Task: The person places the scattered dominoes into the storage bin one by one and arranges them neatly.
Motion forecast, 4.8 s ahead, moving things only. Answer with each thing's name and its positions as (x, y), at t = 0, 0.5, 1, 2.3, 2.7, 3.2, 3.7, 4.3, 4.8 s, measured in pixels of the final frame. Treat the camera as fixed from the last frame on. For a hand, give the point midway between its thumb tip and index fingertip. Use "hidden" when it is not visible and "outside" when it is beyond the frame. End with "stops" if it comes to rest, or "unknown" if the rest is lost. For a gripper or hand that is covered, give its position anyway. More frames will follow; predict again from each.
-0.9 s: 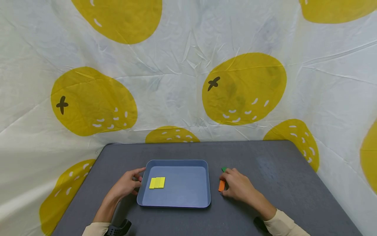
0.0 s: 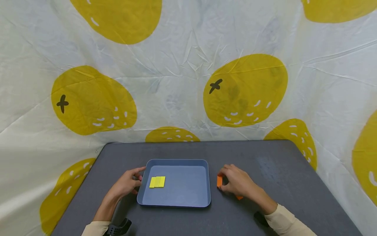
orange domino: (219, 182) (213, 176) (204, 174) (175, 175) (170, 179) (167, 181) stops
right hand: (223, 183) (216, 178) (206, 177) (177, 178) (172, 182) (170, 184) (168, 185) (169, 181) (181, 178)

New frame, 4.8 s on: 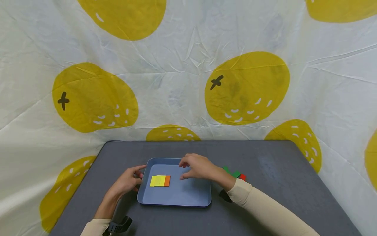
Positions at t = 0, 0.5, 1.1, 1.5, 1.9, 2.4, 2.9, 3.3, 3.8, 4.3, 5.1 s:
orange domino: (238, 192) (238, 192) (238, 192) (238, 192) (238, 192) (237, 192) (236, 189) (235, 187) (231, 185) (226, 181) (214, 175)
right hand: (183, 175) (199, 174) (218, 177) (231, 188) (238, 193) (239, 195) (238, 191) (237, 190) (234, 187) (229, 183) (217, 177)

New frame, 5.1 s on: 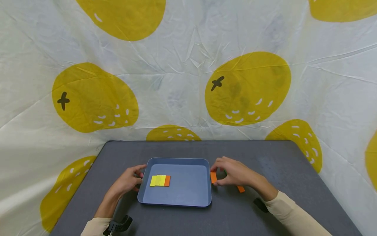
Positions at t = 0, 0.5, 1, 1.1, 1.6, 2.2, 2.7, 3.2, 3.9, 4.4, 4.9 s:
orange domino: (214, 178) (206, 174) (198, 172) (196, 172) (187, 173) (178, 175) (174, 178) (174, 179) stops
right hand: (217, 180) (209, 177) (201, 174) (199, 174) (190, 176) (180, 178) (177, 180) (177, 182) (174, 183) (174, 179) (182, 176)

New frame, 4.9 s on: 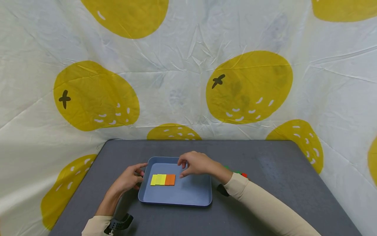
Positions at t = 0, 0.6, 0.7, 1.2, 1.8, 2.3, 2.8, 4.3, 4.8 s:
right hand: (183, 173) (200, 174) (203, 174) (215, 175) (229, 178) (241, 185) (243, 189) stops

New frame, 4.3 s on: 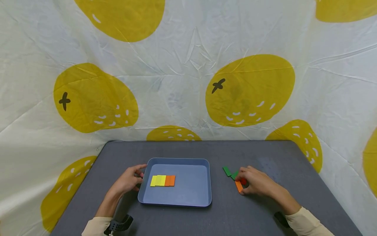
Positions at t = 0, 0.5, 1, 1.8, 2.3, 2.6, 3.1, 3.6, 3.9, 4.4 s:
orange domino: (239, 186) (238, 187) (236, 185) (225, 178) (214, 174) (208, 173) (196, 172) (189, 173) (185, 175) (181, 176)
right hand: (242, 190) (241, 190) (239, 188) (227, 180) (217, 177) (211, 176) (199, 175) (191, 176) (188, 178) (184, 179)

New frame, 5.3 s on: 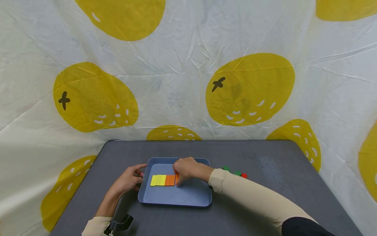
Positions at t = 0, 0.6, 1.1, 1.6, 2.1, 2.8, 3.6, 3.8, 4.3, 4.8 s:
right hand: (181, 182) (179, 183) (183, 177) (195, 171) (211, 168) (226, 171) (230, 175) (230, 176) (229, 176) (223, 172)

